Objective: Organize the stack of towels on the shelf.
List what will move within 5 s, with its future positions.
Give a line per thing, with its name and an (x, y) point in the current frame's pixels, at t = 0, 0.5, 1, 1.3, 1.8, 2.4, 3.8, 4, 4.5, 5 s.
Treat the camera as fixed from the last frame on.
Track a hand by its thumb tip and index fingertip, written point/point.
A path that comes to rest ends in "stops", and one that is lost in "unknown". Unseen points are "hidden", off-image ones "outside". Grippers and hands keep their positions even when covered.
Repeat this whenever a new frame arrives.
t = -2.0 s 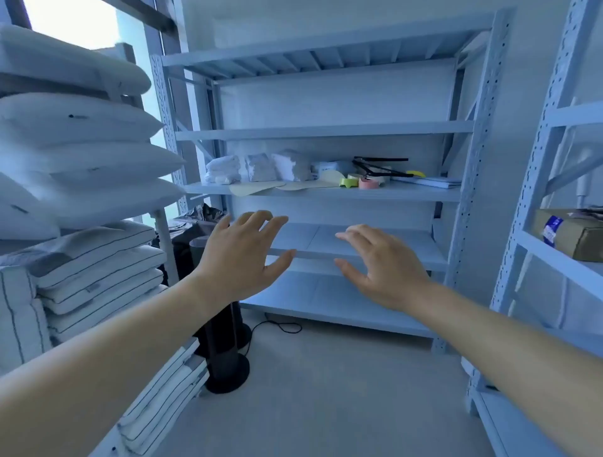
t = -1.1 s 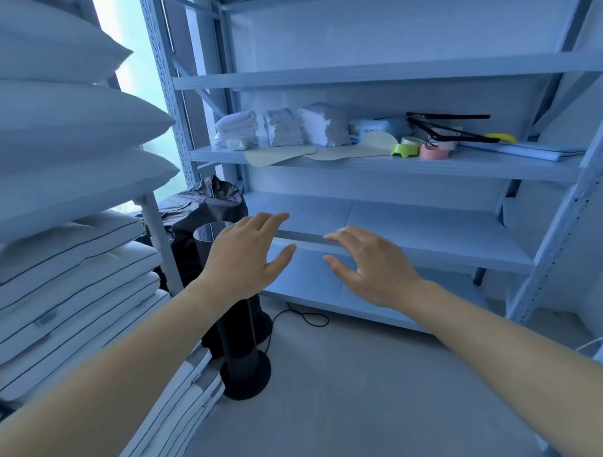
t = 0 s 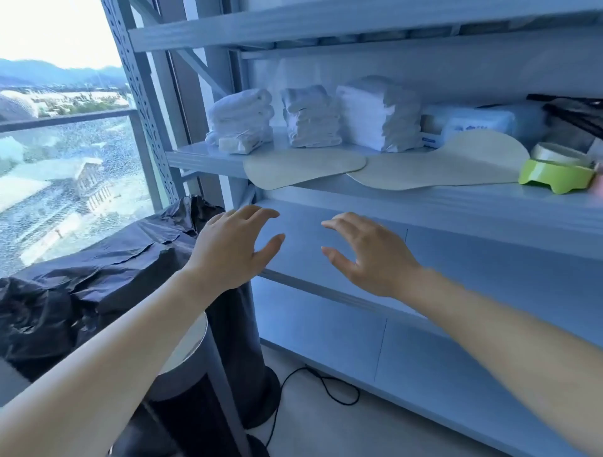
left hand: (280, 235)/(275, 213) (276, 180)/(271, 171) (288, 149)/(283, 140) (277, 140)/(271, 132) (258, 129)/(254, 122) (236, 123)/(236, 118) (230, 126)/(230, 105) (229, 130)/(232, 108) (223, 125)/(226, 106) (216, 127)/(214, 110)
right hand: (325, 246)/(324, 221) (300, 182)/(301, 169) (304, 148)/(302, 138) (294, 140)/(291, 131) (271, 128)/(267, 118) (257, 123)/(254, 111) (260, 128)/(256, 108) (263, 129)/(257, 109) (250, 119)/(242, 105) (236, 122)/(232, 99)

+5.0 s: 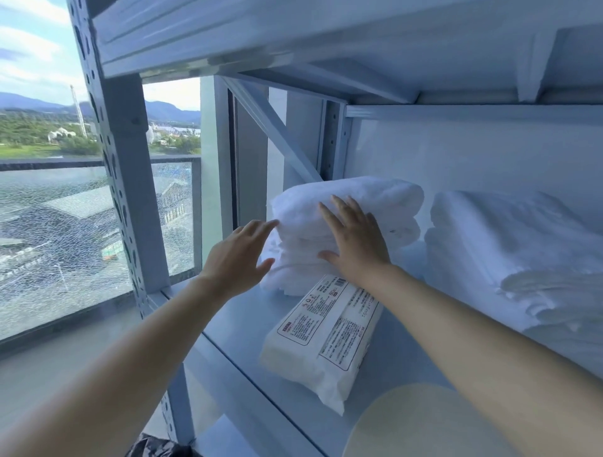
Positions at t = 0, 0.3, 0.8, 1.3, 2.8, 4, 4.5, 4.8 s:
left hand: (272, 256)/(276, 217) (289, 255)/(288, 209) (302, 264)/(306, 219) (303, 262)/(323, 203) (306, 243)/(325, 197) (283, 269)/(288, 218) (287, 275)/(294, 241) (302, 270)/(308, 239)
right hand: (319, 249)/(322, 199) (327, 252)/(325, 205) (348, 252)/(340, 210) (350, 258)/(349, 201) (362, 244)/(356, 197) (352, 247)/(351, 195) (321, 252)/(321, 207) (336, 245)/(334, 205)

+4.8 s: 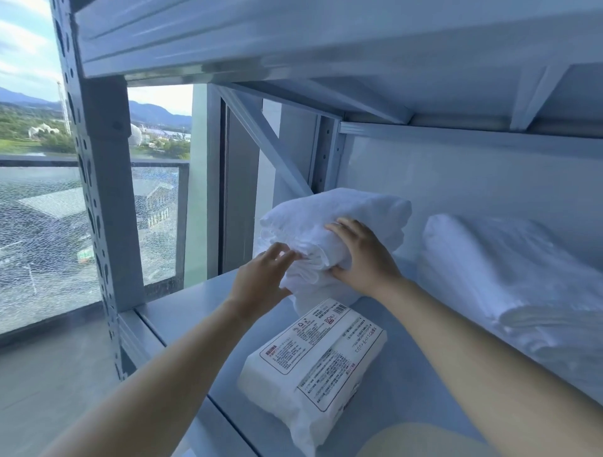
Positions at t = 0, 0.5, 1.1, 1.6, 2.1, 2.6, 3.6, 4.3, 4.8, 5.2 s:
short stack of folded white towels: (514, 300) (514, 300) (514, 300) (514, 300) (518, 320) (495, 309) (490, 304) (485, 302) stops
left hand: (290, 290)/(298, 258) (295, 294)/(308, 279) (307, 292)/(321, 263) (453, 309)/(465, 270) (566, 380)/(588, 300) (498, 349)/(536, 301) (476, 358)/(500, 297) (547, 357)/(576, 288) outside outside
right hand: (328, 265)/(326, 223) (321, 275)/(331, 224) (349, 284)/(358, 246) (494, 295)/(497, 245) outside (552, 382)/(561, 308) (533, 392)/(551, 324) outside outside outside

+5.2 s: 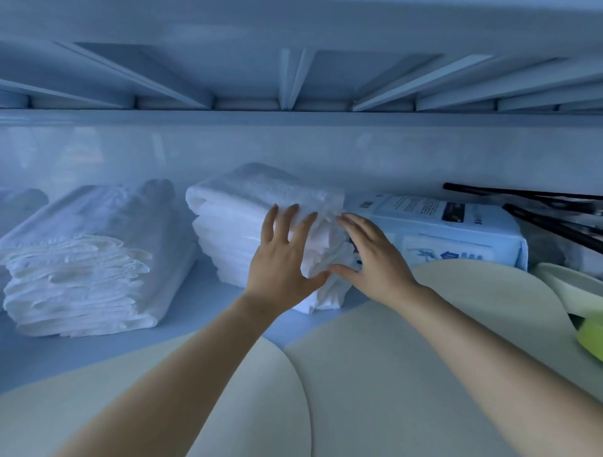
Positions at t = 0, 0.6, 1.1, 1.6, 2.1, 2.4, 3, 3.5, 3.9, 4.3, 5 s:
tall stack of folded white towels: (271, 234) (270, 238) (268, 237) (270, 238) (268, 241) (265, 242) (263, 241) (265, 241) (265, 243) (259, 245) (258, 244)
left hand: (331, 273)/(312, 219) (272, 272)/(286, 225) (297, 304)/(283, 244) (310, 305)/(283, 239) (265, 301)/(241, 236) (275, 294)/(284, 249) (273, 295)/(276, 279) (266, 293)/(270, 250) (259, 297)/(263, 251) (241, 293)/(249, 248) (249, 300)/(261, 263)
right hand: (328, 263)/(339, 216) (317, 265)/(326, 217) (320, 288)/(325, 248) (320, 287)/(325, 248) (320, 290)/(327, 253) (312, 290)/(312, 257) (315, 287)/(312, 274) (311, 285)/(308, 271) (309, 282)/(311, 279) (298, 290)/(296, 285) (306, 287)/(298, 278)

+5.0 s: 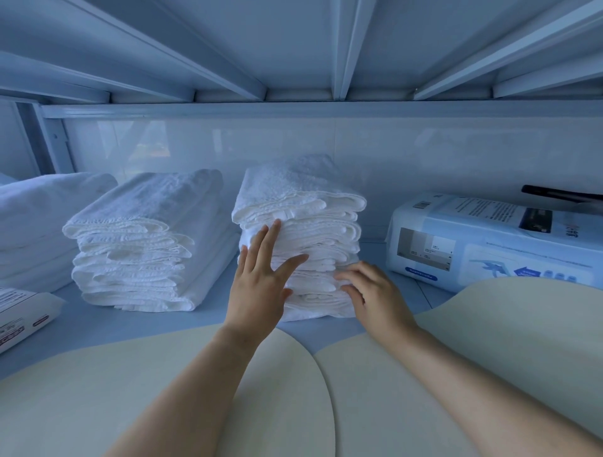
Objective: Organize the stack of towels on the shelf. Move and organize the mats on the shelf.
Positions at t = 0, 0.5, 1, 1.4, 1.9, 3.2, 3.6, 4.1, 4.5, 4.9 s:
white pack of wet wipes: (24, 318) (24, 318) (24, 318) (24, 318) (24, 318) outside outside outside outside outside
left hand: (285, 296)/(300, 259) (283, 289)/(298, 254) (293, 295)/(297, 263) (219, 306)/(220, 269) (26, 344)/(41, 304) outside outside outside outside outside
right hand: (346, 290)/(338, 278) (339, 297)/(332, 283) (335, 295)/(333, 273) (263, 308)/(258, 279) (103, 331)/(99, 302) outside outside outside outside outside

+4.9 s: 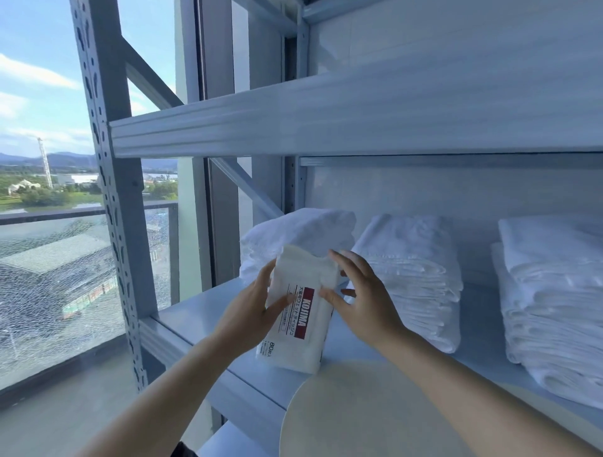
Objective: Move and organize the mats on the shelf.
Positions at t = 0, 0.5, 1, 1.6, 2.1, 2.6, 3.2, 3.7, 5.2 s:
white pack of wet wipes: (298, 309) (299, 321) (286, 324) (287, 325) (273, 328) (273, 328) (273, 328) (273, 328) hidden
cream oval mat: (410, 416) (410, 416) (410, 416) (410, 416) (410, 416) outside outside outside outside
left hand: (293, 292)/(281, 256) (293, 315)/(299, 302) (264, 316)/(281, 310) (286, 334)/(296, 311) (379, 355)/(392, 349) (390, 366)/(376, 362) (417, 340)/(415, 327) (461, 415)/(449, 369) outside
right hand: (319, 289)/(327, 251) (316, 322)/(307, 311) (304, 335)/(296, 315) (323, 347)/(314, 322) (425, 371)/(414, 350) (479, 386)/(491, 386) (504, 373)/(507, 364) (483, 427)/(475, 384) outside

